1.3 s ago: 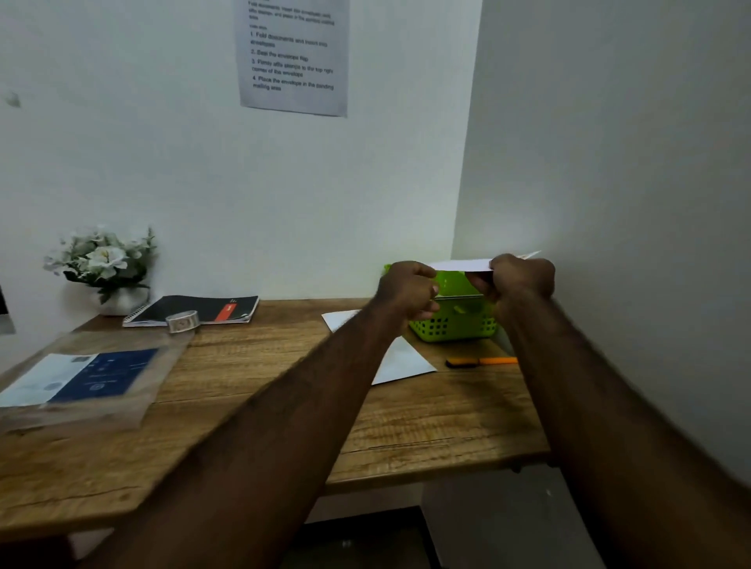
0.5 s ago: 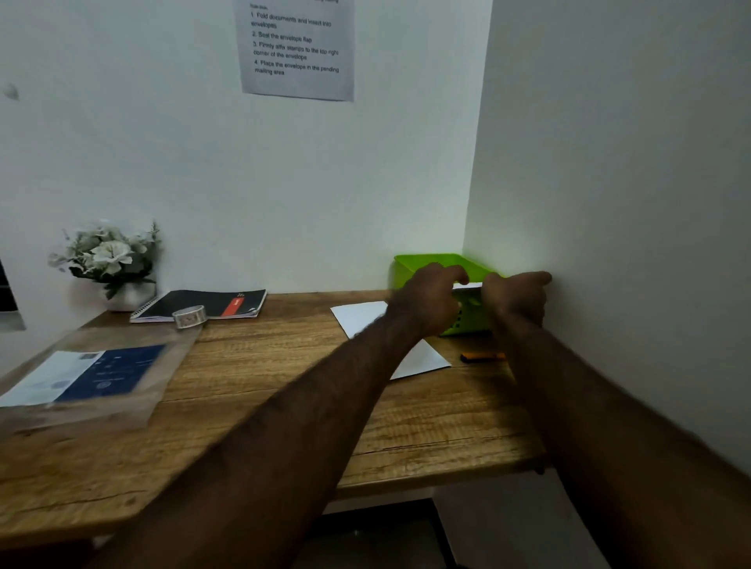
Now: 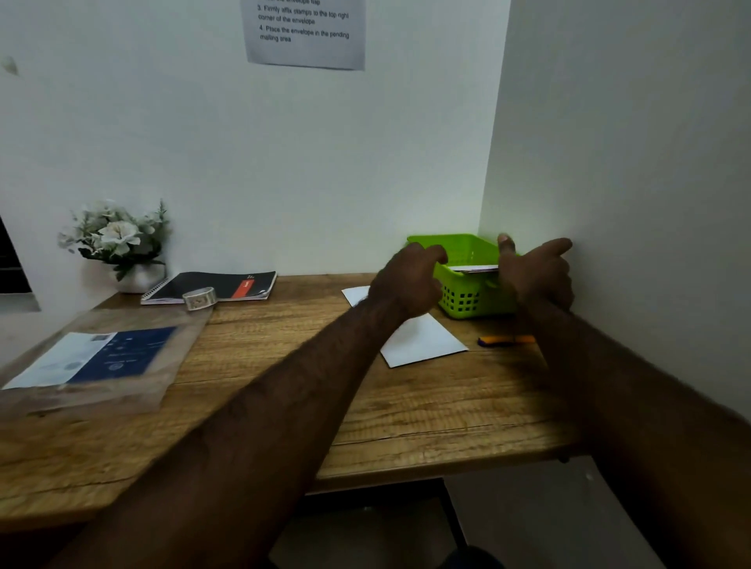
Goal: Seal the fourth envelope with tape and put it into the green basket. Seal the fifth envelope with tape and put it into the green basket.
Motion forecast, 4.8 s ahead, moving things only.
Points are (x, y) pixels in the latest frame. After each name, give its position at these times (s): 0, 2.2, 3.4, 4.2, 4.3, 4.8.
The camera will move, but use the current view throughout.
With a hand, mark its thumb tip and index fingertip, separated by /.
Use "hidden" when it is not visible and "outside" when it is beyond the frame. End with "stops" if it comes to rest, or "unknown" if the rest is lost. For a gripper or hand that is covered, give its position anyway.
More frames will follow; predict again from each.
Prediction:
white envelope: (408, 332) (386, 327) (326, 302) (314, 270) (311, 279) (330, 320)
roll of patterned tape: (199, 299) (239, 284) hidden hidden hidden hidden
left hand: (434, 281)/(443, 258) (236, 287)/(236, 276) (276, 274)/(264, 272) (252, 257)/(246, 262) (252, 257)/(245, 261) (275, 270)/(272, 269)
right hand: (507, 237)/(562, 248) (374, 320)/(390, 307) (376, 303)/(373, 293) (395, 246)/(395, 238) (390, 253)/(388, 250) (360, 288)/(351, 285)

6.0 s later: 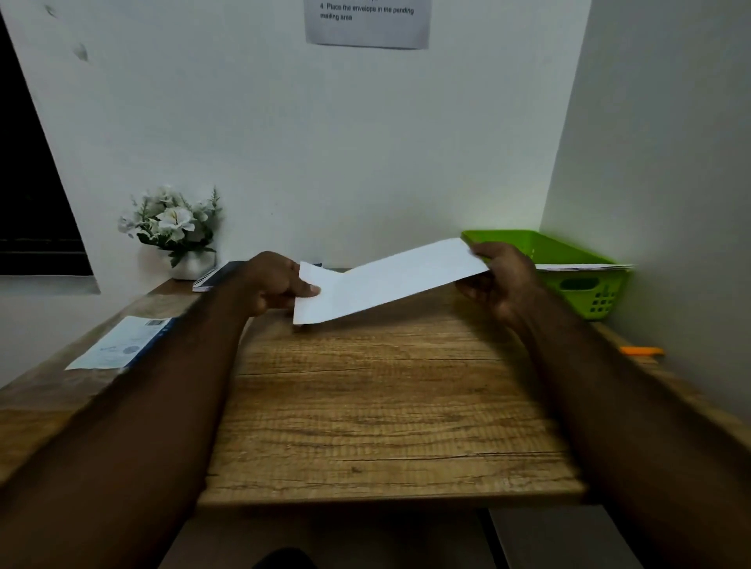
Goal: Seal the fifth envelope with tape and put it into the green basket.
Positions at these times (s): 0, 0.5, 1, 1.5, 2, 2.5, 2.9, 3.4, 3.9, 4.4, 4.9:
white envelope: (391, 279) (375, 319) stops
roll of patterned tape: hidden hidden (383, 276) (386, 283) (380, 283) (387, 285) (392, 286) (387, 288) (381, 288) (296, 278) (281, 284)
small piece of patterned tape: hidden hidden hidden hidden hidden hidden hidden (398, 279) (402, 273) (418, 273) (418, 277)
left hand: (318, 294)/(312, 285) (313, 258)/(296, 267) (380, 290)/(381, 262) (384, 293)/(389, 266) (379, 297)/(373, 266) (392, 303)/(381, 268) (391, 300)/(386, 269) (389, 299)/(388, 268) (383, 293)/(383, 270) (296, 283)/(298, 274) (277, 298)/(280, 284)
right hand: (465, 249)/(464, 248) (455, 307)/(463, 305) (396, 282)/(391, 250) (394, 286)/(386, 264) (401, 283)/(387, 255) (394, 276)/(394, 276) (406, 267)/(404, 273) (409, 266)/(408, 261) (406, 267)/(405, 269) (422, 267)/(422, 272) (422, 272)/(422, 276)

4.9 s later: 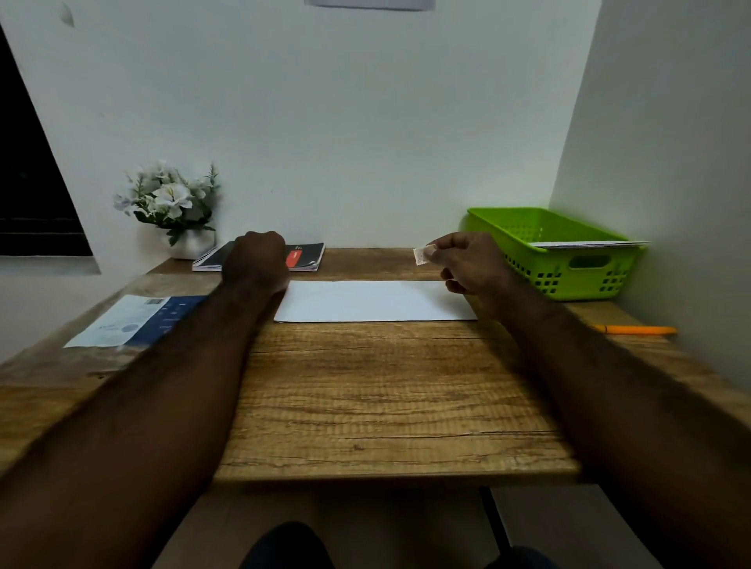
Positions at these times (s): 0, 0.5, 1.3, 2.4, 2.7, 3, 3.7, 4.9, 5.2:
white envelope: (375, 300) (375, 300) (397, 312) (385, 308) (385, 309) (385, 309) (387, 307) (387, 304) (399, 269)
roll of patterned tape: (281, 262) (266, 268) stops
small piece of patterned tape: (422, 255) (445, 259) (451, 266) (441, 265) (441, 264) (441, 263) (440, 252) (446, 248) (477, 231)
left hand: (278, 277)/(281, 262) (402, 262)/(401, 260) (443, 284)/(414, 269) (422, 264)/(422, 269) (423, 262)/(423, 267) (428, 261)/(425, 266) (431, 257)/(423, 259) (426, 258)/(424, 259) (372, 214)/(352, 198)
right hand: (427, 249)/(427, 254) (441, 259)/(449, 263) (448, 267)/(456, 271) (437, 267)/(442, 267) (437, 266)/(445, 266) (438, 264)/(444, 265) (439, 253)/(460, 240) (432, 258)/(430, 262) (457, 236)/(458, 240)

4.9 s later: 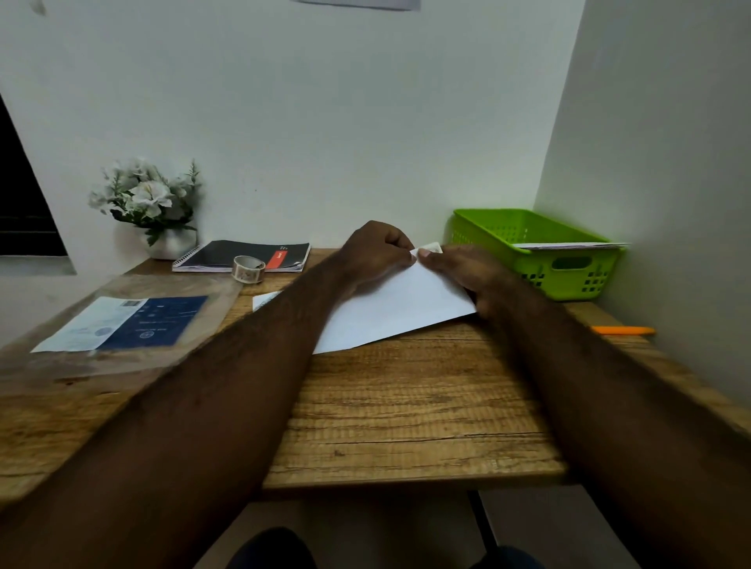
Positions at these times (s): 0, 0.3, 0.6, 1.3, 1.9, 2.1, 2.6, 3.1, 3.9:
white envelope: (371, 306) (383, 270) (390, 253) (381, 217) (489, 178) (541, 175) (583, 225) (564, 240) (539, 243)
small piece of patterned tape: (431, 249) (462, 233) (469, 218) (523, 228) (584, 241) (623, 225) hidden hidden hidden
left hand: (411, 259)/(409, 260) (357, 214)/(336, 198) (328, 231)/(310, 243) (325, 129)/(322, 131) (402, 117)/(394, 127) (468, 165)/(466, 171) (529, 226)/(530, 219) (518, 240)/(507, 236) (515, 227)/(504, 235)
right hand: (417, 259)/(415, 263) (441, 237)/(442, 241) (448, 220)/(445, 225) (447, 248)/(439, 232) (533, 180)/(518, 177) (579, 181)/(570, 184) (600, 226)/(604, 233) (585, 213)/(599, 213) (542, 257)/(537, 239)

